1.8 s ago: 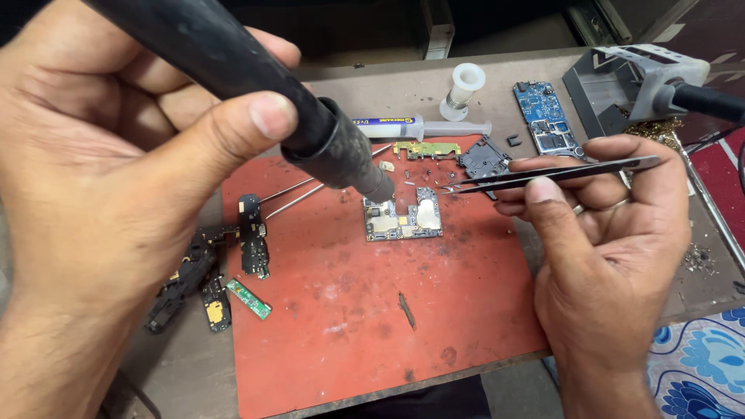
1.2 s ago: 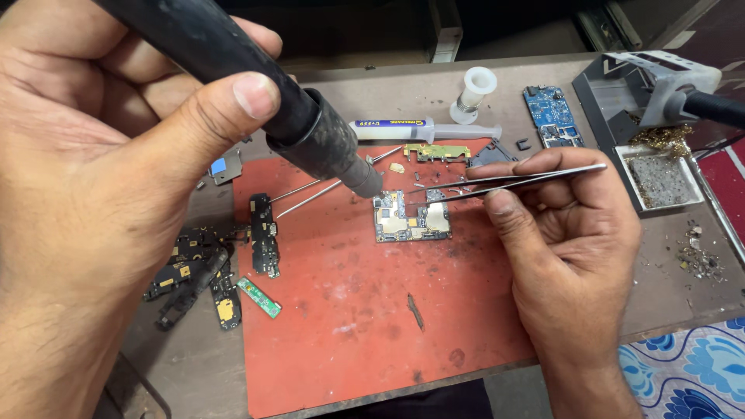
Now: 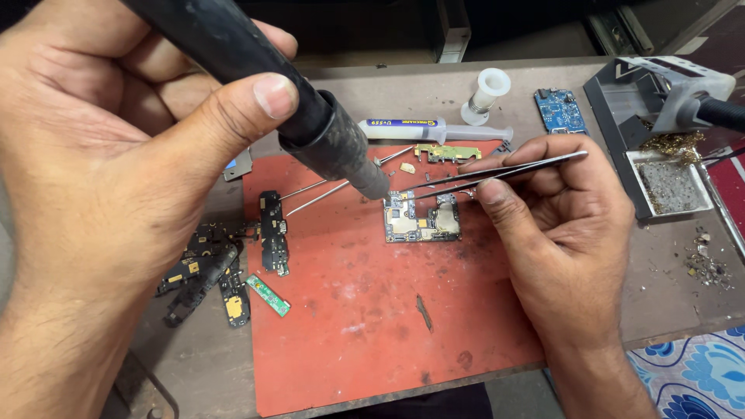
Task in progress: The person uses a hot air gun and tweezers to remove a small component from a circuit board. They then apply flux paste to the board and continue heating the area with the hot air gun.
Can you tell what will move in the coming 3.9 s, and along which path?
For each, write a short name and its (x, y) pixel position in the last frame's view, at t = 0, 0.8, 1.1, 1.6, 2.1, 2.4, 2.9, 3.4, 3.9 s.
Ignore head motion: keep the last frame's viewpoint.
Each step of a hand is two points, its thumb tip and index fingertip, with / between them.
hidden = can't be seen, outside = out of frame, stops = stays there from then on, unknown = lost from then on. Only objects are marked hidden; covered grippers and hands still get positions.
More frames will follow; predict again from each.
left hand: (285, 78)/(256, 36) (271, 64)/(222, 11) (256, 62)/(200, 13) (254, 58)/(200, 7) (194, 41)/(140, 6) (178, 38)/(161, 46) (218, 51)/outside (233, 50)/(188, 13) (242, 46)/(194, 12)
right hand: (488, 181)/(515, 158) (504, 163)/(514, 147) (497, 178)/(499, 164) (444, 139)/(419, 108) (429, 111)/(417, 79) (538, 50)/(566, 16) outside/(741, 53) (658, 115)/(654, 74) (631, 86)/(578, 78)

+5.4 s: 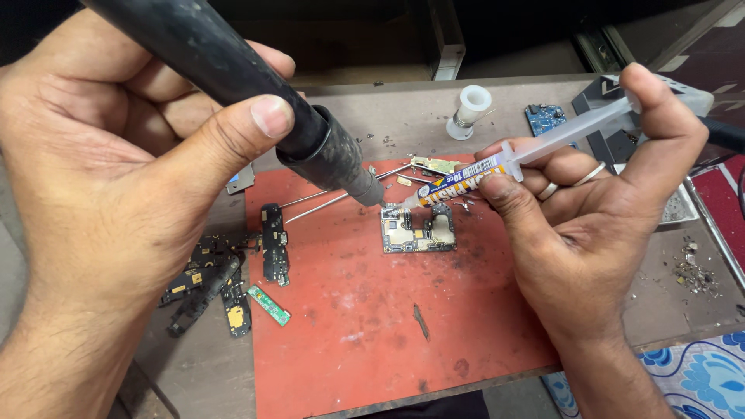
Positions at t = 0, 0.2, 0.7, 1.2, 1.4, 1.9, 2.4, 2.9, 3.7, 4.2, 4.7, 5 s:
right hand: (493, 171)/(617, 97) (495, 172)/(613, 107) (497, 173)/(618, 114) (499, 176)/(621, 115) (498, 176)/(624, 114) (520, 162)/(669, 92) (521, 108)/(625, 73) (497, 154)/(512, 138) (482, 202)/(487, 189) (512, 180)/(521, 166) (528, 142)/(535, 133) (499, 148)/(509, 140)

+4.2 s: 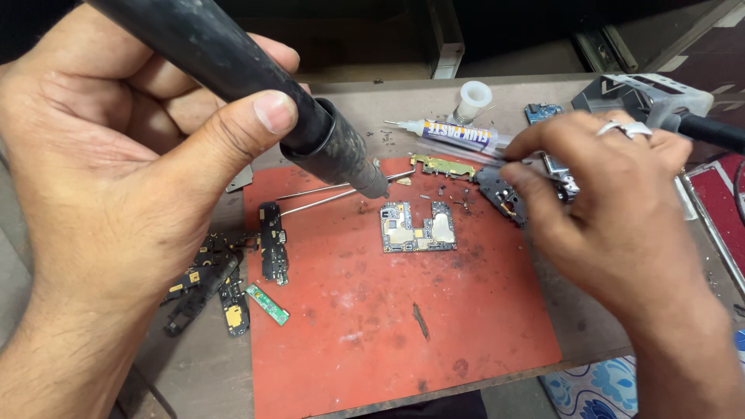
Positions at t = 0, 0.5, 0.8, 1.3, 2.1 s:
left hand: (282, 94)/(250, 52) (284, 93)/(249, 47) (285, 97)/(250, 50) (277, 102)/(244, 62) (294, 103)/(264, 57)
right hand: (513, 177)/(522, 163) (529, 140)/(536, 130) (500, 145)/(510, 137) (467, 181)/(477, 159) (460, 191)/(471, 169)

